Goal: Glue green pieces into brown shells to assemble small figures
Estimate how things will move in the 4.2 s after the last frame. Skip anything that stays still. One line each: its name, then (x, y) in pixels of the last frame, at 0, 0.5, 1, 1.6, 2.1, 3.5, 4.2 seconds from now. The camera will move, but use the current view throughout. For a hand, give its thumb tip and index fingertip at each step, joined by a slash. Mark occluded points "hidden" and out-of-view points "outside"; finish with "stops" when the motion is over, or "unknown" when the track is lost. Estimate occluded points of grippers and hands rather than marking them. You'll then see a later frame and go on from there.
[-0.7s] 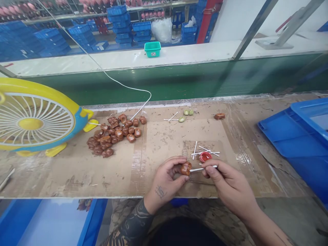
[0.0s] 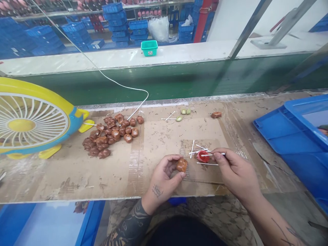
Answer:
white cotton swab: (213, 154) (217, 155) (205, 163) (210, 159) (213, 156) (213, 156) (200, 164)
left hand: (185, 173)/(180, 159) (185, 172)/(181, 160) (186, 172)/(184, 160) (178, 164)/(180, 157) (188, 174)/(180, 157) (185, 171)/(182, 159) (185, 168)/(184, 161)
right hand: (215, 154)/(211, 156) (220, 153)/(215, 155) (209, 162)/(204, 164) (212, 158)/(208, 160) (214, 154)/(211, 156) (214, 153)/(211, 156) (203, 162)/(199, 167)

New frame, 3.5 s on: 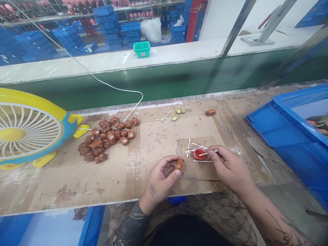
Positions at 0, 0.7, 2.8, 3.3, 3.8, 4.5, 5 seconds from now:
brown shell: (179, 165) (179, 167) hidden (162, 182) (169, 188) (174, 197) (145, 198)
white cotton swab: (208, 153) (195, 163) (205, 155) stops
green and orange figure: hidden hidden (227, 177) (189, 184) (182, 187) (183, 197) (157, 194)
right hand: (208, 150)/(206, 153) (197, 160)/(194, 166) (243, 181)/(216, 163) (191, 190)/(184, 170) (178, 195)/(172, 180) (188, 196)/(171, 189) (161, 205)/(155, 180)

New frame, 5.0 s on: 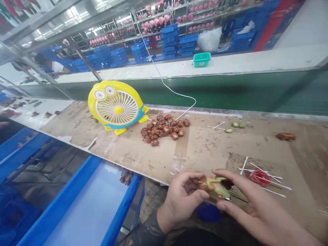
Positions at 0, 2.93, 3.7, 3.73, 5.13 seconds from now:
white cotton swab: (270, 176) (275, 183) (298, 180) (295, 179) (283, 177)
left hand: (213, 196)/(208, 177) (179, 140)/(180, 135) (250, 186)/(238, 169) (255, 189)/(243, 171) (250, 191)/(242, 174)
right hand: (222, 198)/(218, 175) (281, 186)/(272, 182) (298, 179)/(284, 178) (299, 179)/(284, 178) (287, 174)/(279, 176)

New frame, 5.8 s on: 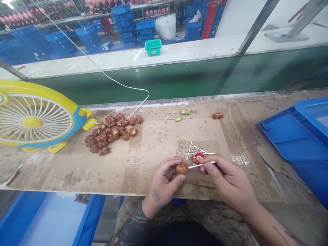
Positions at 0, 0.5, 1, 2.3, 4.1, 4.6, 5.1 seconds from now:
white cotton swab: (201, 165) (201, 166) (207, 157) (210, 157) (202, 153) stops
left hand: (186, 177)/(182, 162) (179, 169)/(180, 159) (186, 175)/(179, 157) (183, 171)/(182, 161) unknown
right hand: (207, 164)/(202, 165) (206, 166)/(200, 168) (210, 157)/(205, 159) (212, 155)/(208, 158) outside outside outside

